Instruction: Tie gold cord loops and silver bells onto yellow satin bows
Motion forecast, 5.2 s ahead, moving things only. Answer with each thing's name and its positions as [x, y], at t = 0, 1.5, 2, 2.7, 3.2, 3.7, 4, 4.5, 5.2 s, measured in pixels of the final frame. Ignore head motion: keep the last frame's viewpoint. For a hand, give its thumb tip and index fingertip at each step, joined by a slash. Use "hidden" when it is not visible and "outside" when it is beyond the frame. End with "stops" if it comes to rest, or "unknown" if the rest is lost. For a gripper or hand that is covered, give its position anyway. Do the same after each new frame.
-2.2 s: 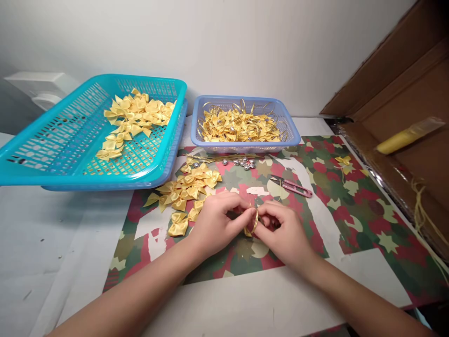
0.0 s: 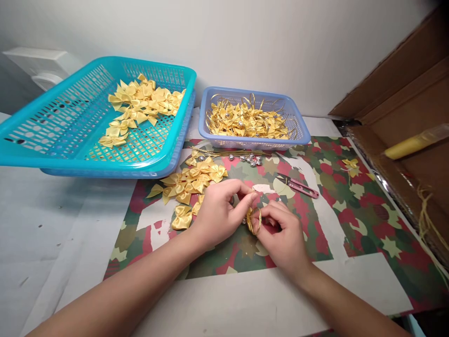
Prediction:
pink thread snips: [298, 185] [298, 185] [301, 190] [297, 203] [294, 214] [277, 210] [277, 210] [275, 207] [284, 209]
needle with yellow thread: [260, 194] [261, 196] [260, 192] [260, 190] [258, 189] [256, 188] [256, 188] [256, 188] [254, 184]
right hand: [256, 218]/[257, 229] [276, 203]/[276, 203] [305, 193]/[301, 191] unknown

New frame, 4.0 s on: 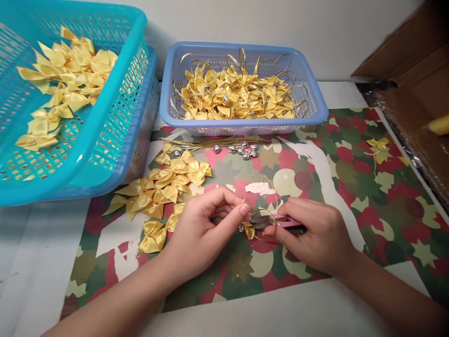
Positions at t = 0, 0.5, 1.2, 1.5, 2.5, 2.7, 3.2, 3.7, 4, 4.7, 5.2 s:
yellow bow with bell and gold loop: [248, 228] [249, 228] [247, 224] [247, 224] [236, 254] [237, 257] [235, 252] [236, 260] [235, 258] [241, 272] [239, 259]
pink thread snips: [277, 222] [275, 219] [287, 221] [334, 214] [343, 220] stops
needle with yellow thread: [246, 200] [246, 199] [242, 194] [219, 163] hidden hidden hidden [236, 183] stops
left hand: [249, 207]/[246, 217] [249, 206]/[248, 216] [243, 198]/[242, 210] [223, 192]/[224, 170] [224, 269]/[228, 262] [221, 279]/[227, 290] [221, 276]/[229, 293] [232, 276]/[223, 288] [233, 273]/[218, 300] [230, 282]/[216, 321] [228, 282]/[233, 303]
right hand: [266, 222]/[285, 230] [263, 222]/[286, 229] [278, 221]/[288, 219] [318, 212]/[328, 208] [258, 290]/[262, 324] [253, 281]/[255, 298] [253, 268]/[246, 273] [255, 273]/[254, 294] [257, 277]/[254, 294] [264, 296]/[280, 331] [254, 283]/[260, 283]

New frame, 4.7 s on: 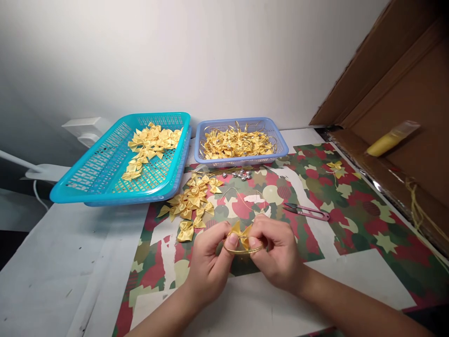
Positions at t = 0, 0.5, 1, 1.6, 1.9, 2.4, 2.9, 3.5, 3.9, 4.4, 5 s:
yellow bow with bell and gold loop: [241, 235] [239, 229] [245, 238] [244, 244] [238, 228] [238, 231] [239, 227] [241, 230] [242, 229] [238, 231] [239, 232]
left hand: [234, 233]/[228, 258] [233, 235]/[236, 250] [249, 237]/[243, 249] [240, 228]/[236, 238] [234, 228]/[228, 233] [232, 229]/[229, 224] [239, 233]/[232, 226] [243, 234]/[234, 234] [243, 233]/[234, 233] [241, 235]/[242, 229] [241, 236]/[244, 232]
right hand: [251, 239]/[260, 256] [247, 236]/[249, 234] [248, 228]/[257, 243] [244, 234]/[258, 240] [244, 236]/[251, 234] [258, 233]/[249, 242] [255, 225]/[247, 229] [255, 224]/[250, 233] [256, 222]/[252, 233] [246, 225]/[247, 225] [254, 228]/[249, 234]

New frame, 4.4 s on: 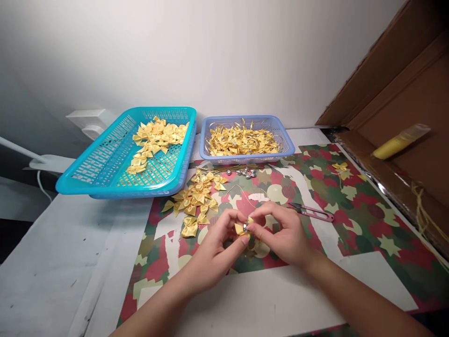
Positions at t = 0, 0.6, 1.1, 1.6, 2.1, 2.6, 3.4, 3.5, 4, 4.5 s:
yellow bow with bell and gold loop: [243, 228] [245, 230] [245, 231] [241, 220] [253, 235] [253, 231] [249, 226] [249, 226] [249, 228] [245, 234]
left hand: [247, 233]/[248, 226] [247, 234]/[250, 230] [249, 234]/[248, 232] [238, 219]/[234, 215] [255, 236]/[255, 239] [239, 229]/[248, 227] [237, 234]/[244, 227] [239, 234]/[245, 228] [240, 238]/[247, 236] [241, 240]/[230, 228]
right hand: [252, 223]/[254, 223] [260, 226]/[255, 232] [263, 222]/[262, 235] [254, 225]/[249, 211] [260, 218]/[271, 234] [253, 230]/[265, 244] [254, 229]/[253, 236] [254, 230]/[254, 240] [252, 232]/[248, 236] [255, 240]/[263, 251]

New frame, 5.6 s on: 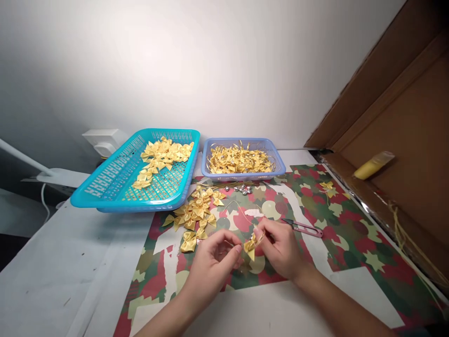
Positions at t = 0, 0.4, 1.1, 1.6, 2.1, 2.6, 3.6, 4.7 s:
yellow bow with bell and gold loop: [251, 246] [270, 156] hidden hidden hidden hidden hidden hidden
needle with yellow thread: [239, 206] hidden hidden hidden [228, 220] [239, 232] stops
left hand: [242, 243]/[240, 250] [238, 243]/[237, 249] [189, 212]/[190, 215] [203, 219]/[202, 222] [230, 231]/[230, 217] [238, 233]/[232, 248] [235, 230]/[239, 238] [242, 241]/[237, 249]
right hand: [257, 229]/[263, 242] [269, 148]/[271, 149] [242, 213]/[241, 213] [224, 212]/[226, 213] [231, 219]/[237, 230] [249, 231]/[246, 226] [248, 248]/[246, 257] [243, 244]/[247, 252]

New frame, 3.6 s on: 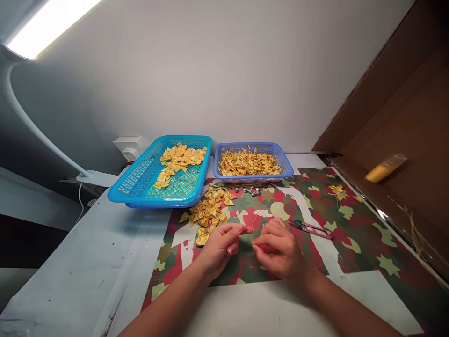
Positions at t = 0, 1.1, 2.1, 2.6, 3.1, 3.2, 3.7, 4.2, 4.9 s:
needle with yellow thread: [253, 226] [252, 228] [248, 230] stops
left hand: [246, 226]/[249, 234] [252, 236]/[248, 245] [246, 236]/[243, 245] [245, 235]/[242, 244] [246, 242]/[242, 251] [247, 242]/[243, 252] [248, 246]/[243, 253] [248, 245]/[244, 251] [246, 241]/[243, 246]
right hand: [258, 243]/[256, 252] [253, 240]/[257, 247] [251, 243]/[252, 238] [257, 237]/[257, 245] [257, 237]/[258, 246] [258, 237]/[257, 246] [256, 237]/[257, 247] [255, 236]/[257, 243] [255, 239]/[251, 240]

